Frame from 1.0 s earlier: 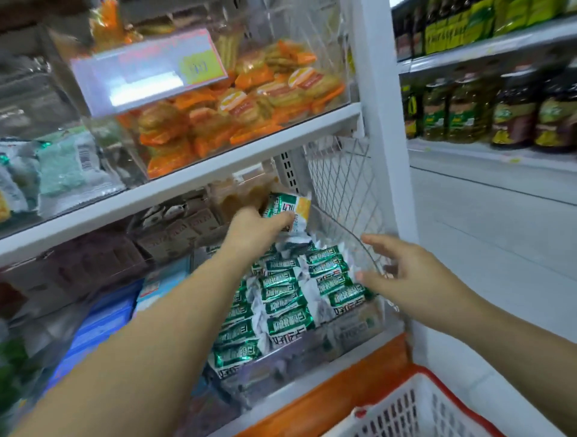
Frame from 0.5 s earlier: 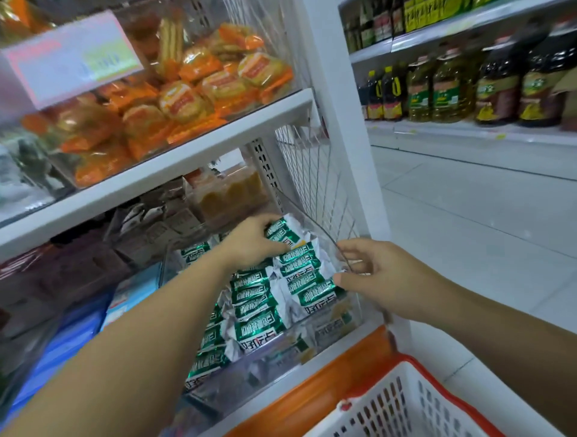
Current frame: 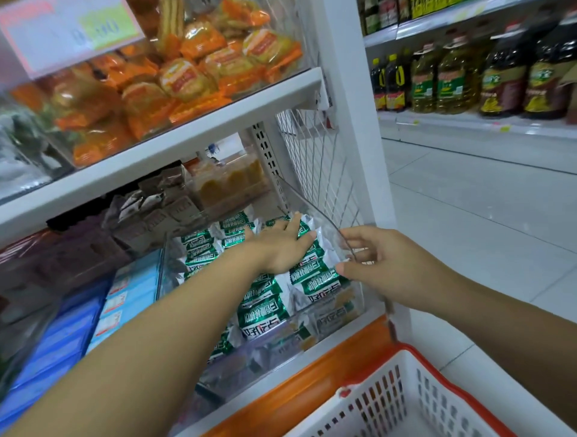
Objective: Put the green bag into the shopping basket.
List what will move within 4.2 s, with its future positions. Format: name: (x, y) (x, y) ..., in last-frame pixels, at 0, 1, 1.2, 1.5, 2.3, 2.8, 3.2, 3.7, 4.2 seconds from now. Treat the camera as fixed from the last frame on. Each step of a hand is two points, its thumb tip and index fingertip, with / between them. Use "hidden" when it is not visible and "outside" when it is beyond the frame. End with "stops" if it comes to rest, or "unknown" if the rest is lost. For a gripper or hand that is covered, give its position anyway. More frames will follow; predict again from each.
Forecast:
green and white snack packet: (298, 229) (263, 235) (263, 235) (263, 235) (285, 217) (298, 225) (290, 223) (299, 229) (300, 228)
left hand: (314, 231)/(299, 210) (269, 302)/(257, 262) (242, 333)/(228, 281) (234, 300)/(226, 262) (288, 219)/(273, 219) (301, 229)/(299, 214) (298, 232)/(291, 206) (297, 236)/(299, 216) (299, 239)/(301, 220)
right hand: (330, 261)/(324, 230) (294, 342)/(290, 268) (273, 360)/(263, 279) (280, 316)/(268, 249) (338, 243)/(324, 235) (339, 244)/(327, 237) (340, 241)/(328, 234) (329, 265)/(331, 232) (322, 271)/(329, 227)

